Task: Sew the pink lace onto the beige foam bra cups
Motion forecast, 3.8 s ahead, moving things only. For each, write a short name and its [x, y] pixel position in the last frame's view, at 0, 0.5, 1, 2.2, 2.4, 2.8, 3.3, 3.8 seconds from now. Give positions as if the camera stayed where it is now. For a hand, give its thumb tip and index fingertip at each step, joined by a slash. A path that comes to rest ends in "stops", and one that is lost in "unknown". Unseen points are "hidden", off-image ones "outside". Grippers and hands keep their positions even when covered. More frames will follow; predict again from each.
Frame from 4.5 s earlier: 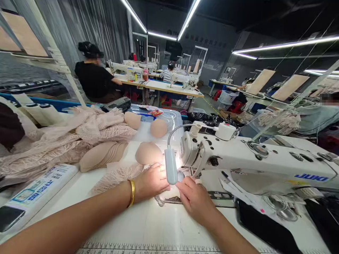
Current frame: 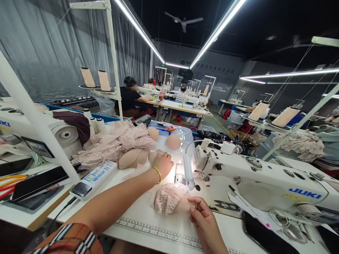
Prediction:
foam bra cup with pink lace: [171, 198] [169, 199] [169, 198] [191, 234] [187, 228] [187, 226] [188, 224] [190, 223]
right hand: [190, 205]/[188, 200] [187, 206]/[183, 203] [187, 204]/[184, 200] [219, 217]/[201, 201] [202, 232]/[207, 206] [201, 226]/[203, 204] [199, 223]/[203, 204] [199, 222]/[204, 205]

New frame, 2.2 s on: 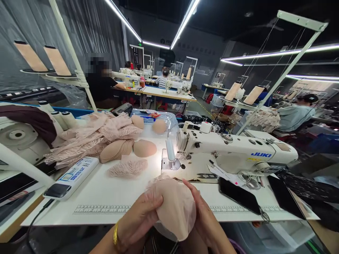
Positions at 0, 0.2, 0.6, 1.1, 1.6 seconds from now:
foam bra cup with pink lace: [174, 205] [171, 201] [171, 200] [172, 198] [174, 197]
left hand: [164, 197]/[174, 183] [170, 194]/[175, 183] [169, 187]/[173, 182] [169, 183]/[173, 180] [173, 185]/[176, 182]
right hand: [197, 187]/[183, 178] [183, 201]/[189, 180] [182, 197]/[186, 180] [181, 195]/[186, 180] [182, 195]/[187, 180]

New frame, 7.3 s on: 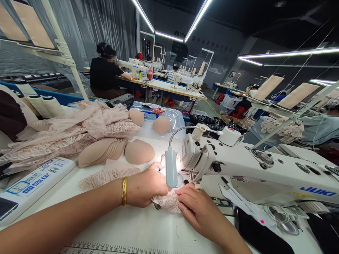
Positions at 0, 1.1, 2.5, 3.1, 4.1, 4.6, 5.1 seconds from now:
foam bra cup with pink lace: [168, 198] [168, 192] [170, 194] [170, 191] stops
left hand: [155, 193]/[159, 197] [159, 191]/[167, 192] [162, 193]/[167, 198] [165, 185]/[169, 189] [167, 185]/[166, 186] [165, 187]/[166, 189] unknown
right hand: [181, 201]/[180, 210] [188, 192]/[181, 183] [182, 191]/[174, 190] [183, 187]/[175, 178] [192, 184]/[188, 184] [191, 185]/[188, 183] [191, 185]/[190, 188]

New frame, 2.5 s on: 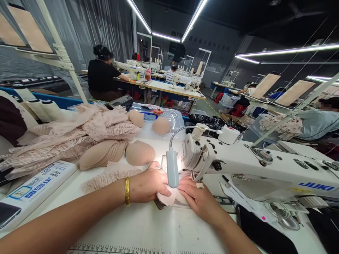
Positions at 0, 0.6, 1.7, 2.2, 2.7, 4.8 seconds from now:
foam bra cup with pink lace: [172, 194] [172, 191] [173, 191] [175, 191] [174, 191] [164, 161]
left hand: [164, 193]/[168, 197] [167, 185]/[171, 189] [168, 185]/[168, 186] [167, 187]/[168, 189] unknown
right hand: [183, 190]/[175, 189] [185, 186]/[176, 178] [193, 183]/[189, 183] [192, 184]/[189, 183] [192, 184]/[191, 187] [184, 187]/[179, 184]

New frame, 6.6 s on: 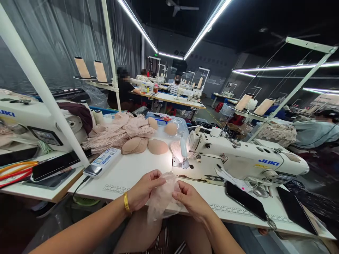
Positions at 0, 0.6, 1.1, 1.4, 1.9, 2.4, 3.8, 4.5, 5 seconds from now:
pink lace piece: [161, 196] [164, 197] [162, 190] [163, 187] [164, 191] [172, 176] [167, 164] [170, 164] [177, 166]
beige foam bra cup: hidden hidden [138, 146] [145, 154] [162, 175] [169, 171] [174, 170] [177, 170] [180, 170]
left hand: [169, 179]/[161, 181] [167, 175]/[155, 178] [139, 147]/[138, 143] unknown

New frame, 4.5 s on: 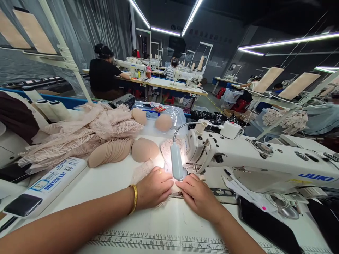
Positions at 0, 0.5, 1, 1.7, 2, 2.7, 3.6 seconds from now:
pink lace piece: [158, 182] [169, 183] [170, 184] [138, 201] [148, 208] [152, 215] [154, 216]
beige foam bra cup: [169, 188] [174, 186] [174, 187] [151, 202] [157, 210] [159, 220] [160, 220]
right hand: [185, 189]/[176, 187] [186, 183]/[181, 184] [187, 183]/[181, 182] [157, 209]/[165, 186] [169, 240]/[176, 213] [174, 223]/[184, 198] [178, 223]/[177, 198]

